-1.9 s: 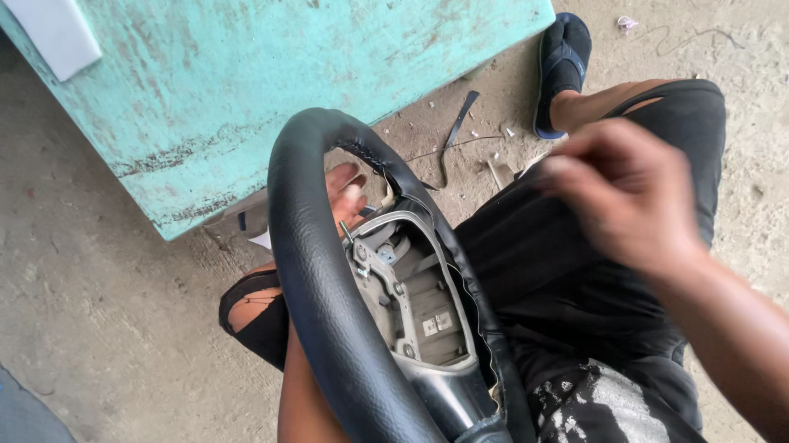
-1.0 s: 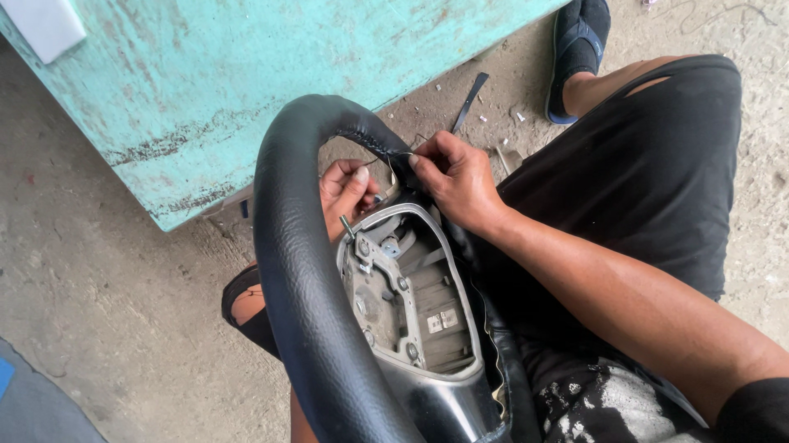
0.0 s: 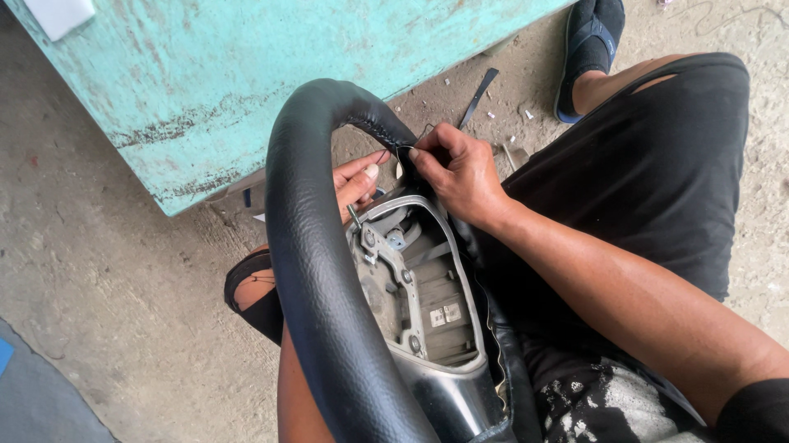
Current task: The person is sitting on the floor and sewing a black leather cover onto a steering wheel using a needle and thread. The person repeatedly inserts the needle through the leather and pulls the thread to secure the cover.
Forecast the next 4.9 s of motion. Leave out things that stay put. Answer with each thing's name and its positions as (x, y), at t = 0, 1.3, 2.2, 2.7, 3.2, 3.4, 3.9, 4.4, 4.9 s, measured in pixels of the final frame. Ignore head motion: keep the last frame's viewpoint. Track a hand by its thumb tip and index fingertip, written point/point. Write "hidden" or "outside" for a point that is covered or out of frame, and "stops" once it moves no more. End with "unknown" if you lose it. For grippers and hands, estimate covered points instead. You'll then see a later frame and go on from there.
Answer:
curved metal needle: (404, 148) (403, 150) (404, 147) (403, 149) (400, 150) (398, 152) (393, 157) stops
black sewing thread: (390, 151) (384, 151) (385, 152) (380, 152) hidden hidden hidden hidden (418, 140)
left hand: (370, 171)/(382, 156) (366, 165)/(381, 159) (369, 171)/(382, 158) (365, 165)/(374, 156) (367, 165)/(377, 148) (365, 170)/(376, 151) (360, 169)/(373, 150) (379, 169)/(379, 169) (383, 171)/(381, 183)
right hand: (414, 154)/(421, 155) (412, 156)/(421, 153) (412, 154)/(423, 152) (410, 154)/(421, 153) (406, 154)/(417, 153) (402, 158)/(410, 154) (408, 165)/(409, 152) (403, 164)/(404, 154) (438, 180)/(436, 175)

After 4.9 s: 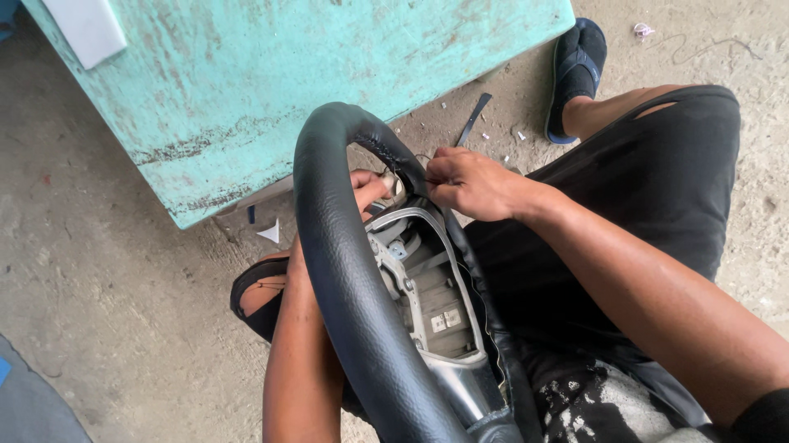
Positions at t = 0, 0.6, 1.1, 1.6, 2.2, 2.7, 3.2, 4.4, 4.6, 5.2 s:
steering wheel with black leather cover: (407, 281) (406, 280) (406, 280) (406, 280) (403, 276) (422, 273) (428, 272) (407, 277) stops
curved metal needle: (391, 177) hidden hidden hidden hidden hidden hidden (618, 102) (544, 142) (432, 182)
black sewing thread: (417, 158) (382, 183) (380, 188) (385, 185) (428, 194) (371, 160) (379, 161) (481, 186) (475, 181) (413, 193)
left hand: (384, 185)/(383, 196) (260, 306)/(265, 297) (315, 411)/(334, 398) (247, 278)/(246, 271) (386, 189)/(389, 182) (301, 181)/(327, 174) (312, 170)/(341, 156) (374, 165)/(376, 164) (393, 179)/(391, 189) (392, 180)/(394, 185)
right hand: (435, 193)/(433, 189) (466, 156)/(457, 119) (482, 105)/(482, 97) (484, 103)/(483, 95) (478, 111)/(476, 102) (395, 206)/(377, 179) (390, 206)/(392, 181) (653, 111)/(645, 92) (563, 140)/(553, 131) (442, 178)/(438, 170)

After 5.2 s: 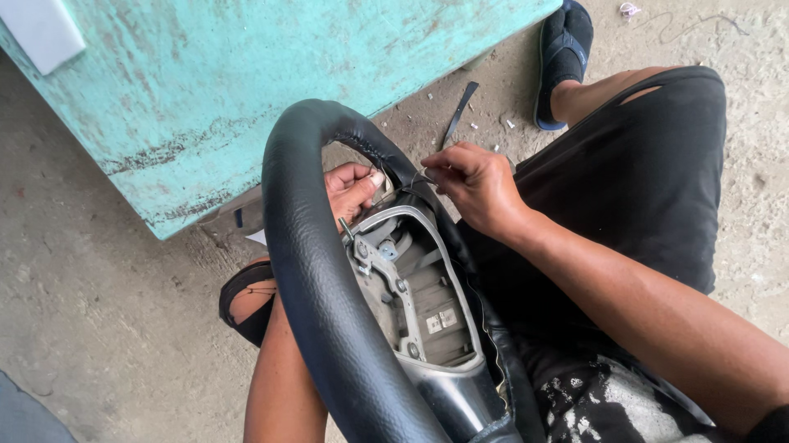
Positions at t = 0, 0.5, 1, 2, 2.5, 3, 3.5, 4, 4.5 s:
steering wheel with black leather cover: (394, 278) (391, 278) (387, 279) stops
curved metal needle: (420, 178) (395, 175) (400, 174) stops
black sewing thread: (401, 191) (384, 185) (376, 167) stops
right hand: (430, 174)/(426, 165) (417, 193)/(407, 179) (424, 189)/(411, 177) (406, 174)/(410, 181) (408, 180)/(416, 186) (408, 180)/(412, 186) (409, 181)/(412, 183) stops

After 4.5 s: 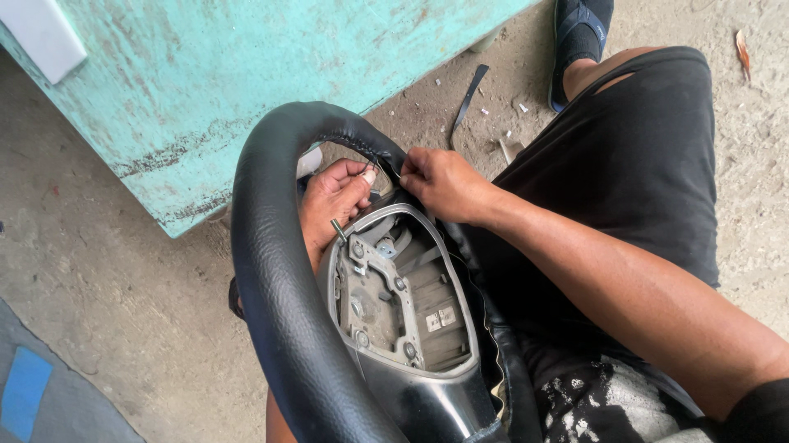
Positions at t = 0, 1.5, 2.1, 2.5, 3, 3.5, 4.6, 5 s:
right hand: (405, 181)/(408, 177) (399, 166)/(398, 176) (410, 170)/(400, 173) (413, 172)/(410, 156) (412, 170)/(414, 153) (412, 167)/(415, 151) (391, 187)/(397, 192) (391, 187)/(402, 191)

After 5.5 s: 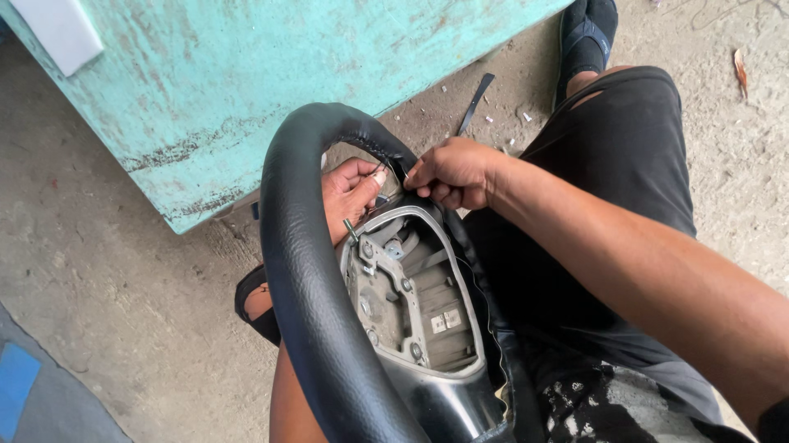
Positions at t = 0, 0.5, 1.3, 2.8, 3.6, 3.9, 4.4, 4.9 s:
curved metal needle: (403, 171) (397, 164) (395, 156) hidden (742, 123) (691, 134) (544, 99) (544, 99)
black sewing thread: (380, 166) (382, 166) (390, 182) (493, 120) (413, 172) (372, 173) (519, 134) (394, 180)
left hand: (381, 179)/(386, 179) (384, 180)/(387, 179) (391, 152)/(375, 157) (341, 187)/(347, 175) (360, 202)/(365, 201) (323, 188)/(331, 192) (389, 177)/(388, 176) (387, 173)/(388, 187)
right hand: (404, 181)/(408, 181) (404, 165)/(407, 171) (410, 160)/(411, 151) (696, 80)/(711, 70) (423, 173)/(425, 151) (438, 161)/(440, 172) (413, 161)/(418, 151) (408, 164)/(417, 156)

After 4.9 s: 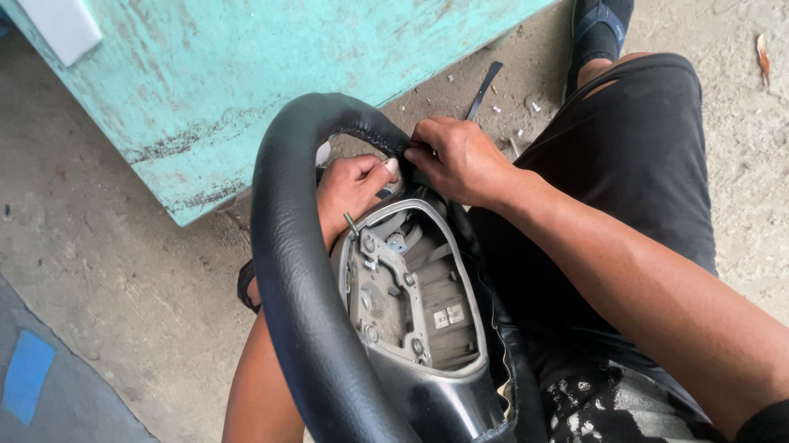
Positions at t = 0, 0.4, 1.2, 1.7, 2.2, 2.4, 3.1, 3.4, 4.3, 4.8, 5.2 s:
steering wheel with black leather cover: (391, 276) (390, 275) (397, 281) (391, 285) (390, 281) (391, 282) (394, 274) (395, 274) (404, 269) (408, 273) (401, 275)
black sewing thread: (397, 172) (402, 165) (515, 123) (451, 149) (384, 176) (397, 181) (396, 183) (396, 174) hidden hidden hidden
left hand: (389, 165)/(391, 180) (388, 161)/(397, 173) (382, 173)/(391, 183) (390, 199)/(400, 206) (372, 194)/(378, 204) (382, 202)/(388, 203) (351, 197)/(369, 196) (276, 247)/(311, 221) (359, 195)/(372, 178) (353, 208)/(361, 189) (345, 209)/(348, 190)
right hand: (411, 157)/(419, 148) (417, 155)/(426, 146) (413, 163)/(433, 153) (395, 173)/(426, 163) (398, 170)/(421, 175) (405, 163)/(418, 179) (412, 169)/(419, 170) (410, 172)/(419, 178) (405, 154)/(423, 155) (386, 178)/(422, 160) (392, 172)/(419, 160)

